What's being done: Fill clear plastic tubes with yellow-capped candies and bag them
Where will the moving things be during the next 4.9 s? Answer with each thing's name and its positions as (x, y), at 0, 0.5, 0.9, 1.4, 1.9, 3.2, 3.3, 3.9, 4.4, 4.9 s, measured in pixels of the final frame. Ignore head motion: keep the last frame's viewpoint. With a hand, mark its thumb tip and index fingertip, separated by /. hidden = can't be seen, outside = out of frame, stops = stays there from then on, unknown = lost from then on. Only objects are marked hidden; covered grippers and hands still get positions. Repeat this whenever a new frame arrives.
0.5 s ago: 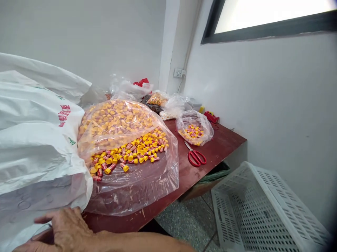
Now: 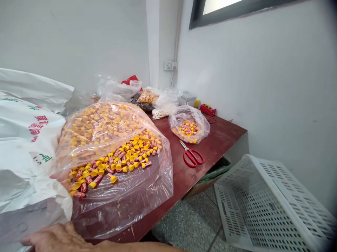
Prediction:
yellow-capped candy: hidden hidden hidden outside outside outside (65, 249) (71, 249) (74, 242) (74, 249)
yellow-capped candy: hidden hidden hidden hidden hidden (53, 247) (55, 240) (69, 233) (74, 236) (61, 249)
yellow-capped candy: hidden hidden hidden hidden hidden hidden hidden (74, 222) (60, 249) (74, 232)

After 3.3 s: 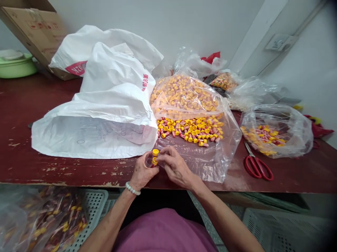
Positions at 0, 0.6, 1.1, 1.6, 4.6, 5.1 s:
clear plastic tube: (151, 161) (152, 162) (157, 166) (155, 164) hidden hidden
yellow-capped candy: (155, 153) (156, 154) (158, 158) (153, 160) hidden hidden
yellow-capped candy: hidden (167, 150) (163, 159) (160, 156) hidden hidden
left hand: (158, 166)/(158, 156) (155, 168)/(158, 157) (158, 171)/(162, 159) (159, 170)/(160, 163) outside (118, 182)/(120, 177)
right hand: (168, 160)/(159, 157) (169, 151)/(166, 149) (163, 161)/(157, 155) (181, 147)/(178, 142) (171, 171)/(170, 166) (176, 167)/(171, 165)

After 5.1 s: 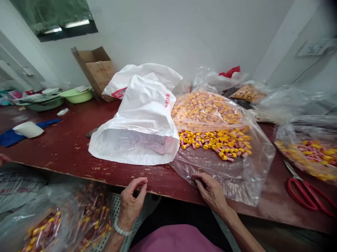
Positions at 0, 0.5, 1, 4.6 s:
small clear bag of candies: (310, 150) (310, 150) (310, 150) outside
left hand: (146, 185)/(147, 180) (142, 188)/(147, 183) (169, 200)/(175, 198) unknown
right hand: (198, 179)/(192, 177) (198, 181)/(194, 176) (218, 180)/(211, 176) (311, 169)/(328, 154)

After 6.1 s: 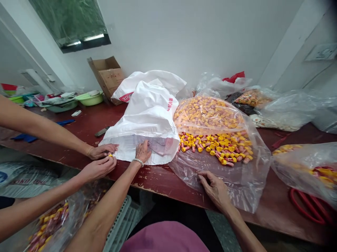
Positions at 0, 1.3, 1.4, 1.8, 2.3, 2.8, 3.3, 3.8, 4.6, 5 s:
clear plastic tube: hidden (137, 170) (140, 168) (138, 177) (132, 180) (130, 178) (143, 175) (154, 177) (154, 179) (157, 182)
left hand: (149, 150)/(150, 141) (141, 171)/(140, 160) (143, 173)/(143, 160) (144, 175)/(146, 168) (139, 172)/(139, 168) (136, 173)/(137, 167) (148, 178)/(150, 171) (158, 177)/(161, 170) (161, 181)/(162, 176) (162, 179)/(163, 177)
right hand: (201, 176)/(198, 176) (143, 164)/(142, 157) (139, 171)/(138, 162) (138, 173)/(136, 173) (160, 144)/(159, 144) (159, 147)/(158, 145) (151, 174)/(147, 167) (197, 148)/(198, 146) (163, 179)/(162, 165) (156, 196)/(159, 176)

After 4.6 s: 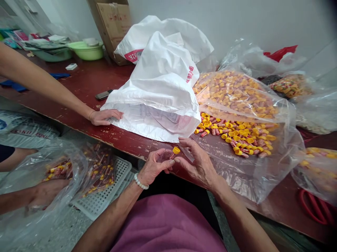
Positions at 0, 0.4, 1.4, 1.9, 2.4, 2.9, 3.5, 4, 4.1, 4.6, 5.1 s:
clear plastic tube: (166, 157) (169, 161) (170, 160) (172, 159) (170, 159) (173, 161) (164, 157) (161, 161) (160, 163) (157, 163) (134, 165)
yellow-capped candy: (175, 151) (173, 154) (173, 153) (173, 152) (172, 151) (173, 156) (159, 152) (157, 156) (160, 158) (151, 158) (127, 158)
yellow-capped candy: hidden hidden (182, 153) (178, 156) (176, 155) (172, 152) (167, 148) (164, 151) (163, 151) (159, 152) (133, 155)
yellow-capped candy: hidden hidden hidden hidden hidden (181, 156) (171, 153) (169, 155) (168, 155) (165, 157) (138, 153)
left hand: (175, 161)/(175, 155) (176, 159)/(176, 156) (181, 164)/(178, 160) (180, 160)/(178, 157) (179, 161)/(176, 157) (183, 164)/(182, 160) (175, 159)/(174, 156) (172, 162)/(171, 158) (173, 165)/(173, 161) (165, 161)/(167, 160) (140, 158)/(140, 156)
right hand: (179, 159)/(179, 144) (167, 173)/(172, 154) (180, 156)/(175, 147) (174, 166)/(174, 151) (212, 132)/(212, 128) (176, 160)/(175, 154) (208, 138)/(205, 133) (173, 158)/(170, 149) (160, 168)/(158, 158) (163, 168)/(168, 139) (131, 181)/(131, 147)

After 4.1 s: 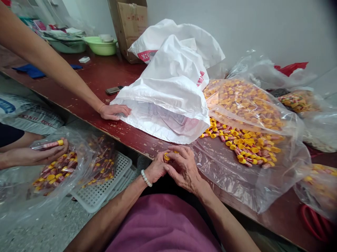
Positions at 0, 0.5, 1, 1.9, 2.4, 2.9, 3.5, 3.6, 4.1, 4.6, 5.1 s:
clear plastic tube: (166, 162) (164, 161) (140, 160) hidden hidden hidden hidden hidden hidden hidden hidden
yellow-capped candy: (166, 157) (158, 155) (134, 153) hidden hidden hidden hidden hidden hidden hidden hidden
yellow-capped candy: (170, 150) (166, 151) (140, 151) hidden hidden hidden hidden hidden hidden hidden hidden
yellow-capped candy: (175, 155) (172, 156) (146, 149) hidden hidden hidden hidden hidden hidden hidden hidden
left hand: (179, 165)/(179, 161) (172, 160)/(173, 159) (147, 154)/(147, 152) (55, 177)/(52, 172) (103, 162)/(95, 154) (149, 147)/(150, 142) (146, 120)/(149, 115) (147, 122)/(149, 114) (142, 134)/(147, 129) (148, 133)/(148, 127) (154, 140)/(154, 125)
right hand: (166, 166)/(165, 156) (170, 166)/(176, 139) (137, 175)/(139, 142) (140, 166)/(136, 156) (174, 122)/(171, 118) unknown

